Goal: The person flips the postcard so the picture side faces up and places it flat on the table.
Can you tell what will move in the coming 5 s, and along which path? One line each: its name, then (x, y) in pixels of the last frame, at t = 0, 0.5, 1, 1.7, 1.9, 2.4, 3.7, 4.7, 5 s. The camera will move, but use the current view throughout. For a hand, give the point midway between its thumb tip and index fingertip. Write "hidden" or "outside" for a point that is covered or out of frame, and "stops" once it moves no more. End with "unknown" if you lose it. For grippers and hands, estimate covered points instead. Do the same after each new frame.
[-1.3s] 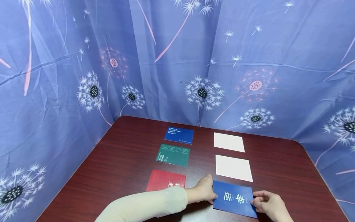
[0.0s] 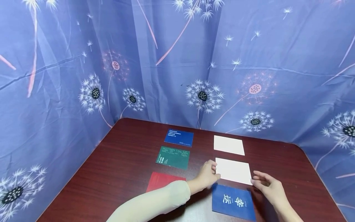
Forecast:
blue postcard with lines of text and white back: (234, 171) (234, 171) (233, 171) (231, 170) (232, 170) (231, 168) (231, 157) (227, 165) (228, 166)
left hand: (220, 171) (215, 158) (220, 161) (219, 160) (219, 160) (215, 160) (216, 153) (215, 161) (215, 163)
right hand: (255, 176) (253, 165) (252, 168) (252, 169) (251, 169) (251, 168) (252, 159) (247, 167) (246, 168)

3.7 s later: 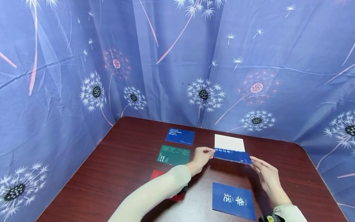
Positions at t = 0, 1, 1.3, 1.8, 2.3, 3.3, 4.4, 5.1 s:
blue postcard with lines of text and white back: (232, 156) (228, 164) (229, 165) stops
left hand: (217, 152) (215, 160) (216, 161) (217, 162) (217, 162) (215, 157) (219, 141) (216, 140)
right hand: (253, 158) (247, 166) (247, 167) (249, 169) (249, 169) (249, 168) (246, 144) (246, 146)

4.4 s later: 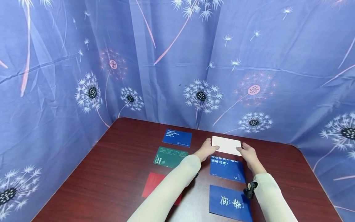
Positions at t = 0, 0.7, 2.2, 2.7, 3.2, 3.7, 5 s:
left hand: (217, 142) (214, 141) (211, 135) (213, 140) (213, 140) (213, 141) (214, 146)

